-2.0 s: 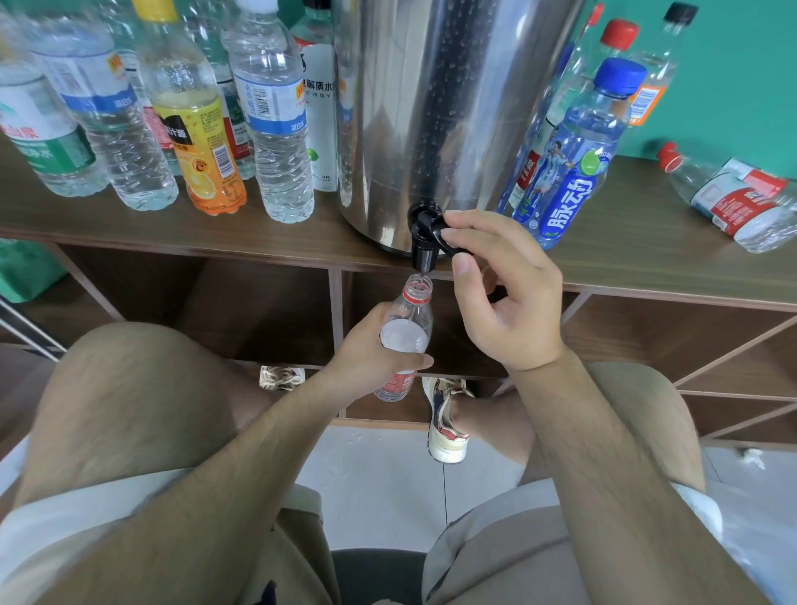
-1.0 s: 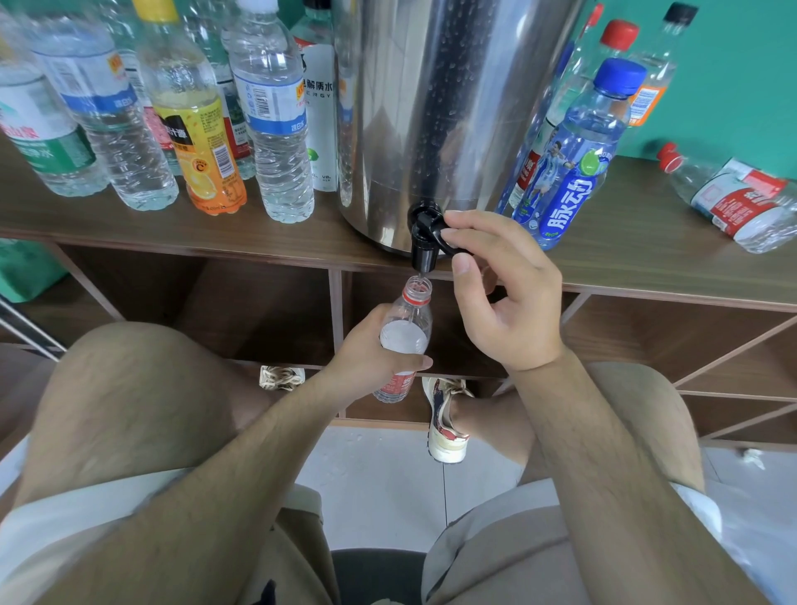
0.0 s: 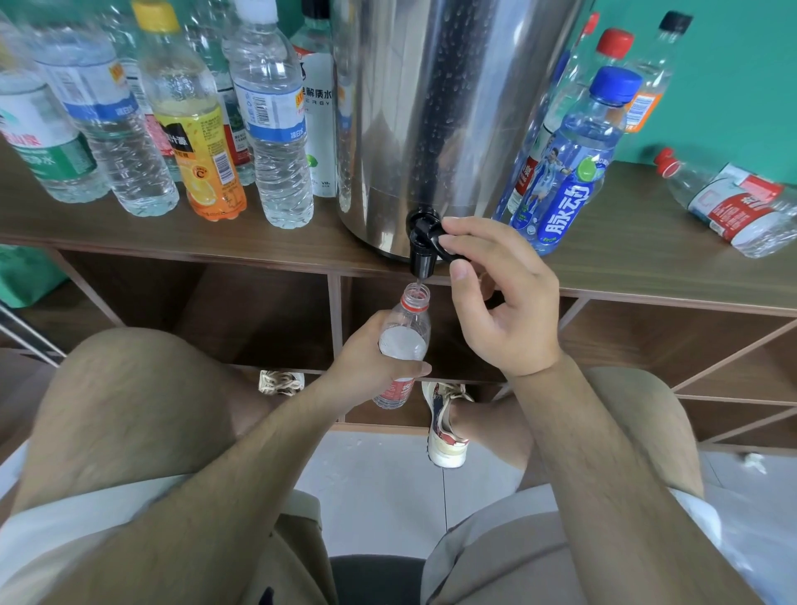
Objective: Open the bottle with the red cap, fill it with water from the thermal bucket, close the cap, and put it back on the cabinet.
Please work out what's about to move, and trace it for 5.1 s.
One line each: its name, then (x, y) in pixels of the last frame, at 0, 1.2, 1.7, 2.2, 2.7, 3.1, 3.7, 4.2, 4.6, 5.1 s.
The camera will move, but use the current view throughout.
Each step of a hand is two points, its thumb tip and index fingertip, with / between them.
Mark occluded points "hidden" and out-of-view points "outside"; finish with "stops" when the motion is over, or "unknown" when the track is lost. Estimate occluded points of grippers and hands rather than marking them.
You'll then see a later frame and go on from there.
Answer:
red bottle cap: hidden hidden hidden hidden hidden hidden hidden (487, 247) (500, 261) (455, 296)
black tap lever: (440, 241) (439, 241) (439, 241) (437, 240) (437, 240) (437, 239) (429, 220) (430, 201) stops
right hand: (463, 254)/(449, 242) (463, 255)/(449, 245) (462, 262)/(445, 240) (468, 255)/(442, 238) (470, 252)/(442, 236) (478, 251)/(444, 234) (465, 205)/(440, 214) (478, 247)/(484, 228) (480, 271)/(498, 251) (463, 299)/(450, 278)

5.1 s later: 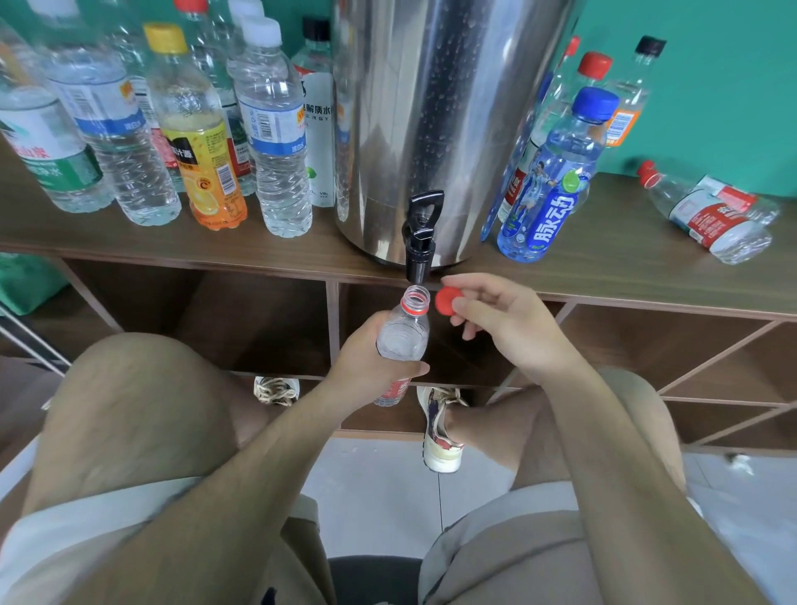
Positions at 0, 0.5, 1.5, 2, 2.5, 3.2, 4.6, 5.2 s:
clear bottle with red and white label: (401, 346) (414, 364) (430, 386) (433, 376) (526, 326) (669, 204) (609, 162) (609, 162)
red bottle cap: (448, 301) (455, 319) (507, 306) hidden hidden (742, 108) (658, 77) (658, 77)
clear bottle with red and white label: (706, 218) (706, 218) (706, 218) (706, 218) (706, 218) (706, 218) (705, 219) (677, 245)
left hand: (427, 365)/(406, 320) (441, 389)/(425, 341) (466, 404)/(471, 347) (483, 393)/(491, 342) (633, 348)/(619, 282) (753, 212)/(704, 154) (676, 250)/(705, 206) (690, 257)/(686, 224)
right hand: (457, 304)/(444, 284) (446, 332)/(449, 302) (483, 299)/(515, 315) (507, 252)/(559, 305) (671, 148)/(751, 219) (634, 263)/(683, 226) (700, 249)/(756, 219) (684, 284)/(728, 262)

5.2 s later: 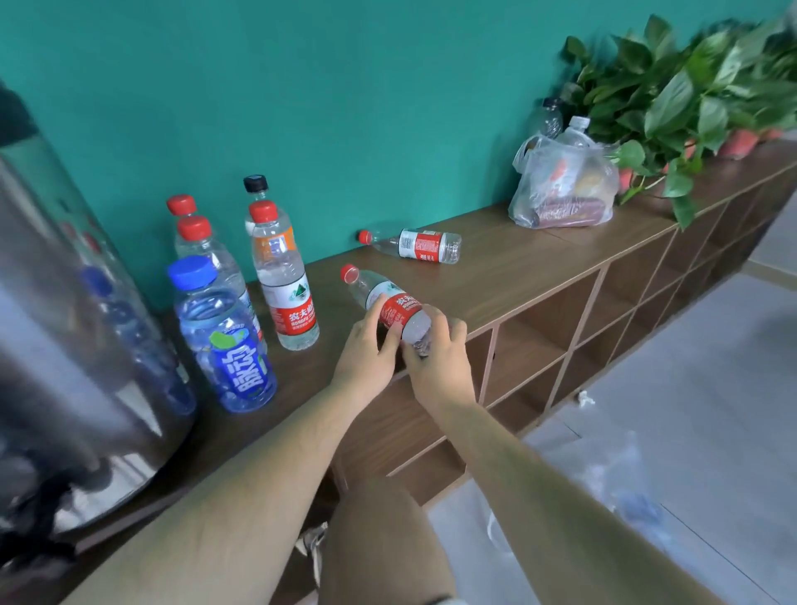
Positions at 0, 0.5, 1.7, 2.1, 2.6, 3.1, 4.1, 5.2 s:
clear bottle with red and white label: (392, 308) (297, 450) outside outside outside (144, 602) stops
red bottle cap: (350, 273) (274, 332) hidden hidden (197, 458) (151, 498) hidden hidden
black tap lever: outside outside outside outside outside outside outside (38, 539)
left hand: (396, 322)/(384, 293) (311, 499)/(255, 413) outside outside outside/(144, 572) outside/(145, 564) outside/(141, 550) outside/(146, 553)
right hand: (406, 344)/(427, 309) (315, 459)/(330, 415) (90, 550)/outside (62, 576)/(104, 602) (188, 459)/(212, 439) (89, 480)/(85, 442) (12, 593)/(5, 562) (127, 550)/(40, 534)

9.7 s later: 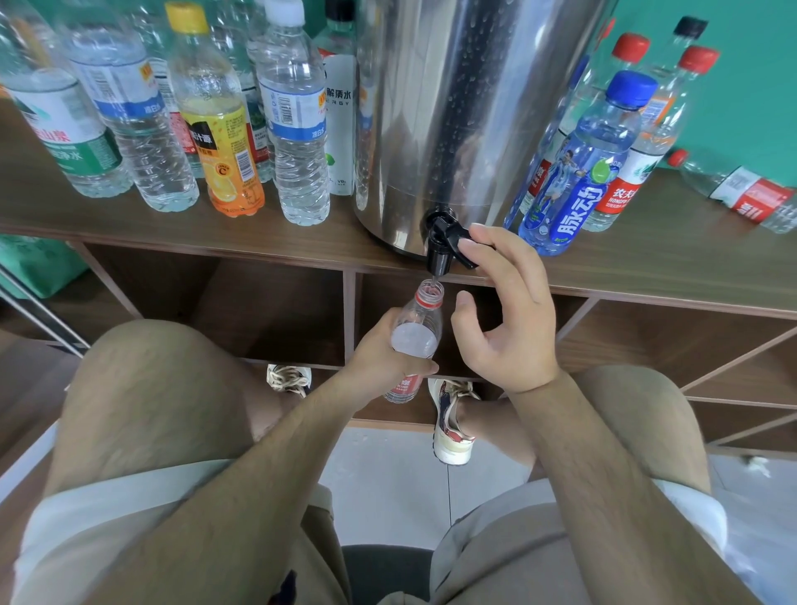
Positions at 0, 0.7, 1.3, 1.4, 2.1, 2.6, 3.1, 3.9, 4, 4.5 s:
right hand: (469, 289)/(468, 239) (469, 289)/(468, 239) (469, 289)/(469, 239) (469, 290)/(469, 240) (470, 291)/(466, 243) (469, 290)/(467, 240) (469, 289)/(467, 240) (480, 287)/(466, 242) (488, 282)/(470, 241) (490, 279)/(471, 238)

